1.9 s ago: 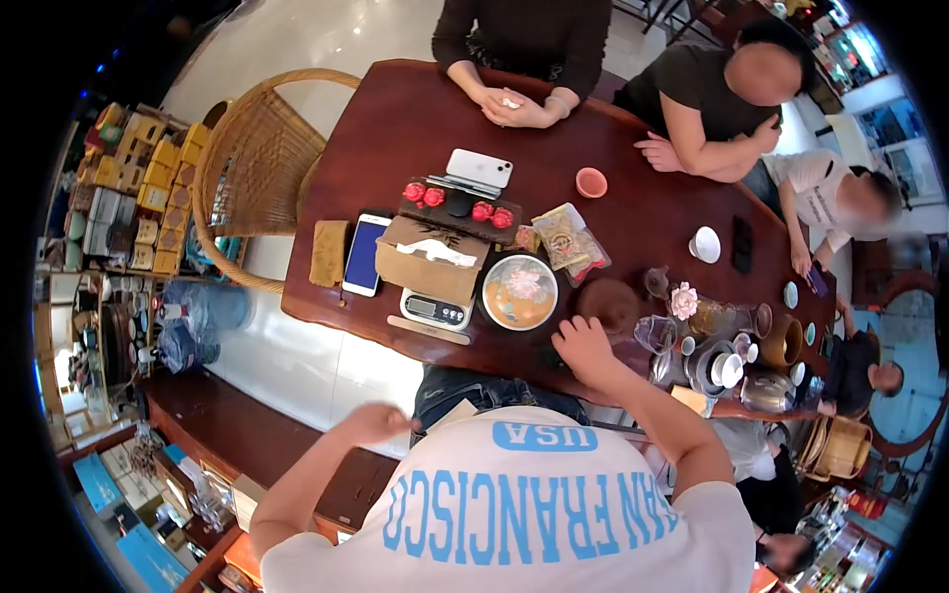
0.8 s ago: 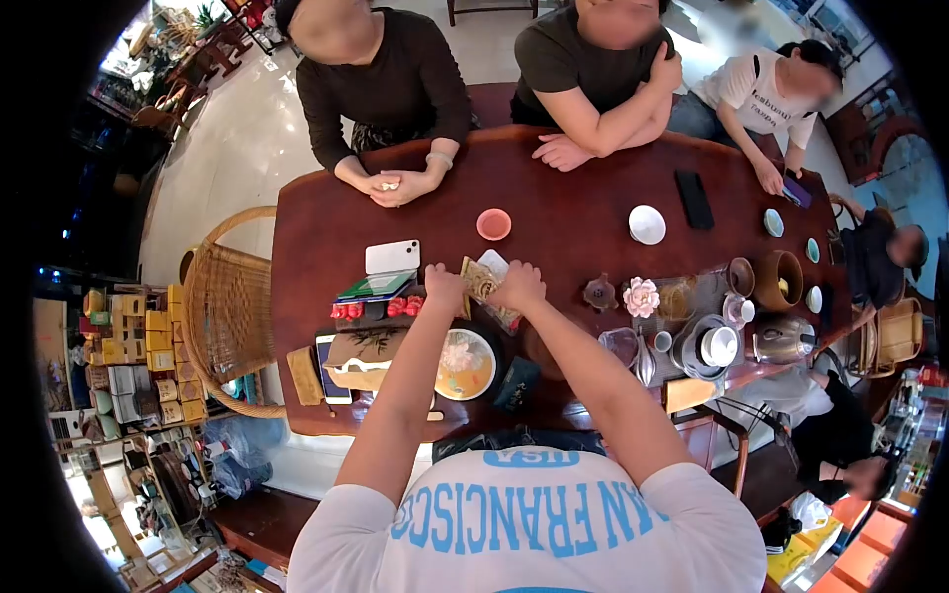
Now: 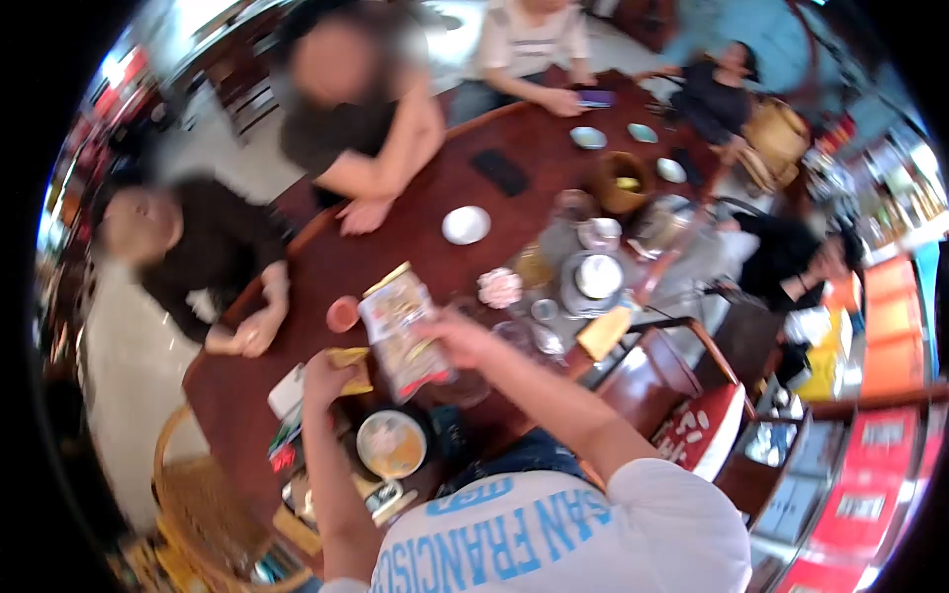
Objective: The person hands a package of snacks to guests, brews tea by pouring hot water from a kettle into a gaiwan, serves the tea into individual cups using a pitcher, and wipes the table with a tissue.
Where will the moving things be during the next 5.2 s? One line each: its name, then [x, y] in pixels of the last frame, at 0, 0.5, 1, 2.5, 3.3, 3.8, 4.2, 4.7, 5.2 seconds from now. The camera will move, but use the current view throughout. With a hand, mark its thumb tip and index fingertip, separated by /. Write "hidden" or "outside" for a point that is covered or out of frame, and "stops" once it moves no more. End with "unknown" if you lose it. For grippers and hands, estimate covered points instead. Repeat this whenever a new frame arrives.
bunch of clear snack packets: [403, 331] [573, 275] [661, 160] hidden hidden hidden hidden [641, 176] [641, 176]
white gaiwan lid: [599, 274] [599, 274] [599, 274] [599, 274] [597, 276] [626, 259] [609, 257] [618, 250] [610, 257]
left hand: [354, 369]/[347, 359] [470, 330]/[477, 324] [586, 276]/[580, 266] [446, 502]/[449, 500] [469, 455]/[468, 454] [460, 464]/[459, 462] [461, 468]/[459, 464] [473, 497]/[468, 495] [609, 321]/[584, 287]
right hand: [414, 328]/[401, 320] [586, 276]/[567, 257] [660, 157]/[667, 157] [606, 339]/[607, 330] [606, 278]/[607, 269] [636, 258]/[636, 250] [623, 258]/[626, 251] [630, 241]/[630, 247] [617, 241]/[619, 246]

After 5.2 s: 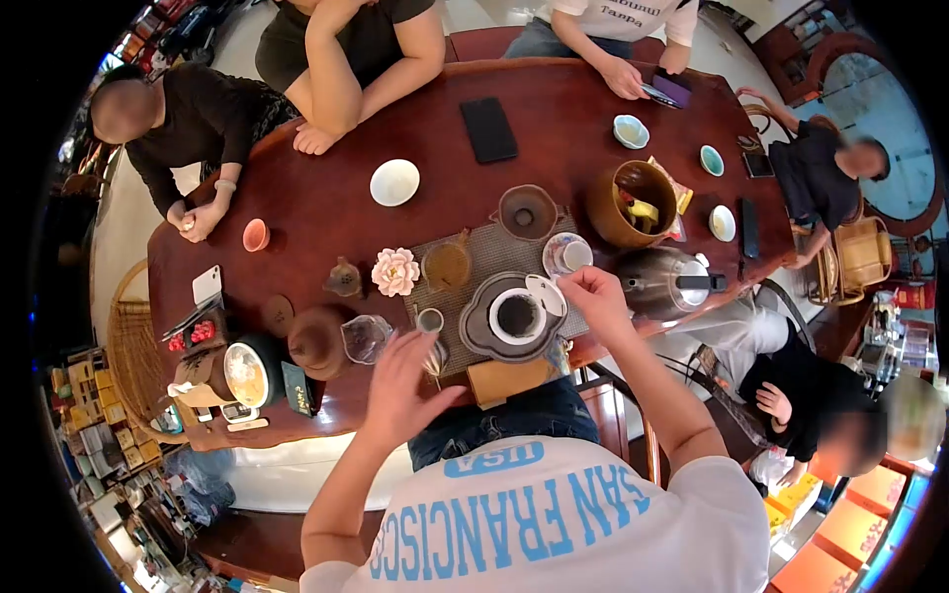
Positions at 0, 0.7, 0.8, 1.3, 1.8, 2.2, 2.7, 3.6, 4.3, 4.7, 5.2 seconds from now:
white gaiwan lid: [546, 295] [542, 293] [543, 293] [538, 298] [533, 310] [517, 326] [526, 313] [515, 329] [519, 323] [517, 313] [489, 289]
white gaiwan bowl: [516, 316] [516, 316] [516, 316] [516, 316] [516, 316] [516, 316] [516, 316] [516, 316] [517, 318] [515, 305] [487, 276]
left hand: [456, 390]/[435, 333] [525, 357]/[486, 302] [524, 356]/[490, 300] [520, 356]/[481, 304] [514, 352]/[479, 306] [511, 350]/[476, 308] [512, 351]/[468, 308] [516, 351]/[472, 305] [450, 306]/[413, 254] [453, 293]/[427, 252] [454, 295]/[427, 262]
right hand: [559, 283]/[560, 290] [557, 282]/[557, 292] [558, 282]/[559, 292] [551, 288]/[553, 295] [531, 308]/[534, 307] [529, 333]/[531, 328] [535, 319]/[538, 312] [517, 332]/[521, 324] [515, 347]/[525, 319] [510, 333]/[522, 308] [483, 309]/[494, 278]

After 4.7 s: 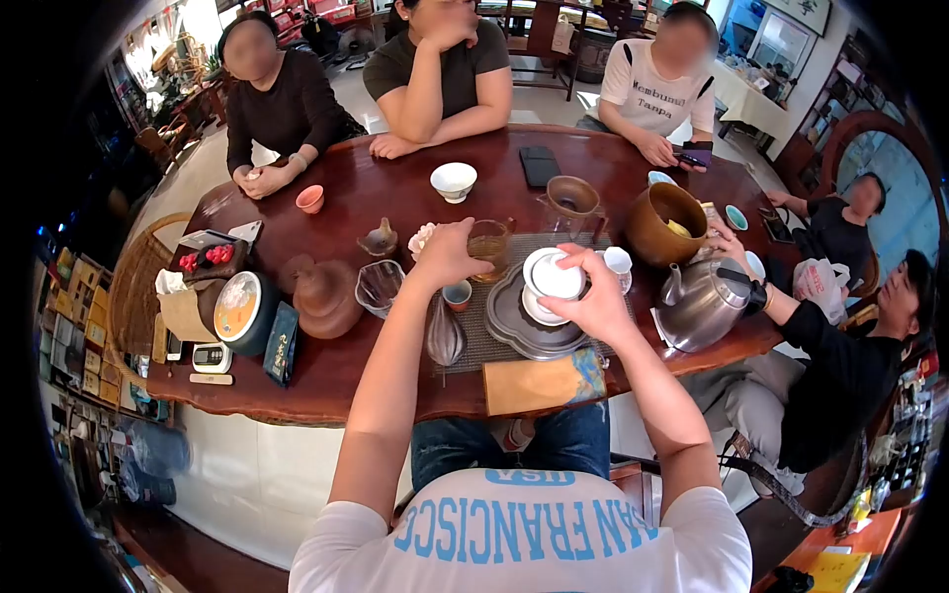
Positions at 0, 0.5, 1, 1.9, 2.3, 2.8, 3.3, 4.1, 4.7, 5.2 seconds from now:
white gaiwan lid: [556, 274] [531, 235] [515, 235] [503, 234] [499, 233] hidden hidden [516, 216] [560, 285] [570, 284]
white gaiwan bowl: [553, 279] [529, 236] [513, 239] [509, 239] [507, 236] hidden hidden [514, 218] [554, 292] [553, 293]
left hand: [488, 268]/[472, 224] [490, 268]/[470, 230] [470, 260]/[457, 227] [454, 295]/[453, 277] [449, 291]/[449, 273] [451, 291]/[450, 271] [452, 293]/[451, 271] [449, 289]/[447, 268] [513, 274]/[513, 260] [571, 289]/[567, 266]
right hand: [545, 301]/[562, 267] [520, 259]/[538, 222] [510, 257]/[519, 222] [514, 245]/[502, 217] [518, 240]/[488, 215] [515, 240]/[477, 227] [508, 242]/[477, 232] [511, 236]/[521, 201] [552, 316]/[566, 274] [717, 272]/[736, 253]

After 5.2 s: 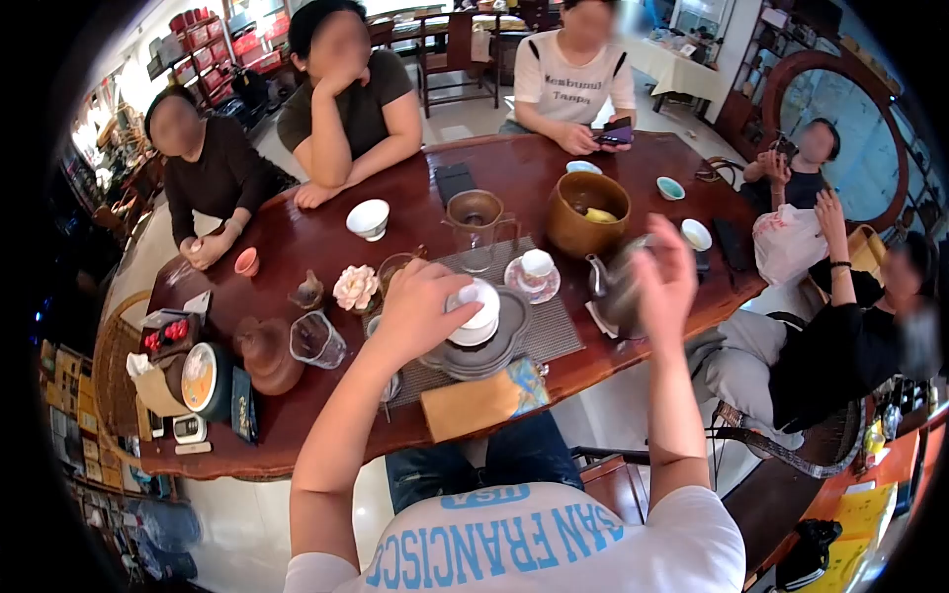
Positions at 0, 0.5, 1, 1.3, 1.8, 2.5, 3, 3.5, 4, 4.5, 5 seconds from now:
white gaiwan lid: [474, 302] [468, 281] [425, 301] [429, 305] [430, 298] [439, 298] [449, 300] [447, 294] [451, 295] [441, 290] [450, 282]
stainless steel kettle: [630, 289] [640, 286] [638, 293] [619, 304] [607, 297] [586, 291] [585, 290] [584, 277] [581, 269] [586, 286] [589, 287]
left hand: [475, 308]/[468, 285] [455, 288]/[449, 275] [417, 320]/[415, 305] [419, 325]/[414, 305] [419, 317]/[416, 297] [425, 310]/[426, 293] [436, 312]/[435, 292] [435, 304]/[436, 285] [436, 305]/[438, 284] [427, 301]/[427, 279] [433, 285]/[431, 266]
right hand: [632, 254]/[650, 229] [697, 264]/[689, 262] [709, 269]/[703, 262] [685, 272]/[682, 251] [651, 263]/[668, 243] [630, 252]/[648, 232] [624, 253]/[643, 230] [616, 234]/[639, 214] [614, 226]/[634, 208] [622, 248]/[644, 226] [630, 250]/[652, 228]

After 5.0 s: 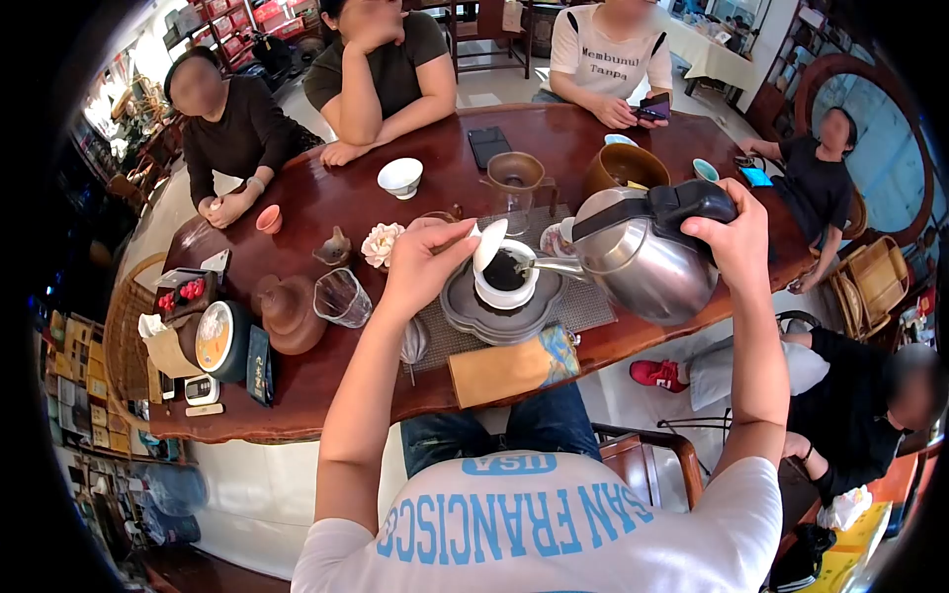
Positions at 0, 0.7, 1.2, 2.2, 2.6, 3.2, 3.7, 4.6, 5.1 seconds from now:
white gaiwan lid: [489, 243] [509, 263] stops
stainless steel kettle: [645, 255] [665, 257] [687, 263] [658, 265] stops
glass tea pitcher with handle: [436, 224] [436, 224] [436, 224] [436, 224] [436, 224] [436, 224] [439, 241] [427, 201] [414, 132]
left hand: [474, 244]/[472, 224] [503, 263]/[503, 243] [510, 269]/[508, 248] [399, 309]/[382, 282] [415, 383]/[410, 368] [409, 271]/[404, 249] [421, 280]/[411, 257] [417, 283]/[402, 257] [409, 280]/[396, 254]
right hand: [681, 223]/[701, 205] [738, 244]/[734, 237] [761, 269]/[749, 254] [738, 255]/[735, 244] [646, 309]/[651, 300] [464, 188]/[456, 184] [468, 221]/[461, 219] [462, 182]/[460, 183] [460, 119]/[467, 126]

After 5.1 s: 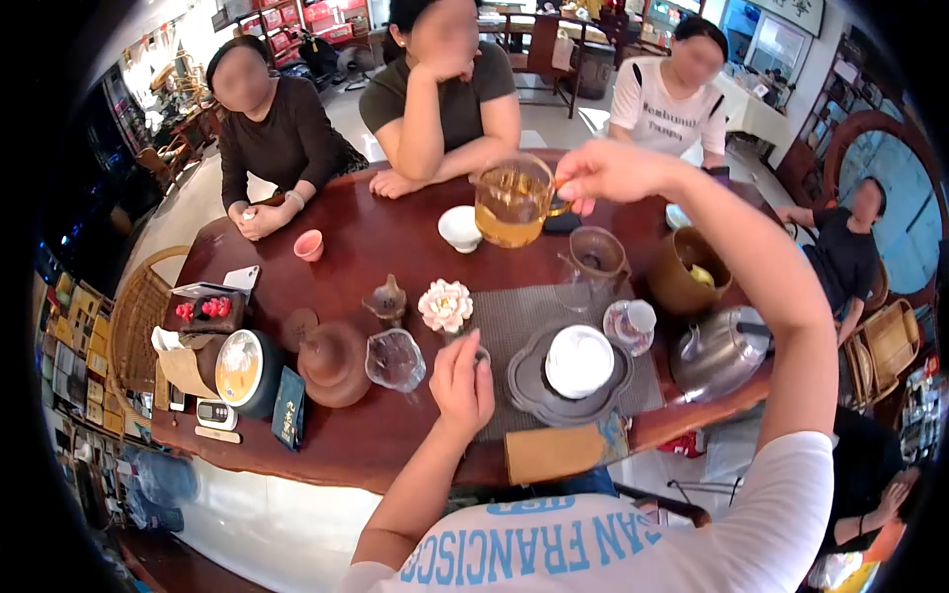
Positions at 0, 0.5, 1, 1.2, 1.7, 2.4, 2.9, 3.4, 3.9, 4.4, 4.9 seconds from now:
glass tea pitcher with handle: [513, 202] [570, 401] [545, 467] [546, 462] [544, 454] [543, 456] [546, 464] [529, 215] [505, 188] [505, 201] [503, 206]
left hand: [482, 361]/[475, 334] [457, 415]/[459, 384] [538, 498]/[521, 439] [538, 492]/[526, 433] [535, 483]/[526, 427] [530, 488]/[527, 426] [530, 504]/[497, 424] [457, 416]/[453, 410] [444, 405]/[442, 404] stops
right hand: [560, 193]/[563, 200] [619, 391]/[620, 389] [591, 465]/[588, 454] [590, 462]/[587, 450] [587, 456]/[591, 443] [579, 463]/[578, 465] [606, 436]/[604, 446] [591, 178]/[596, 195] [548, 162]/[553, 172] [539, 173]/[543, 185] [532, 177]/[536, 191]

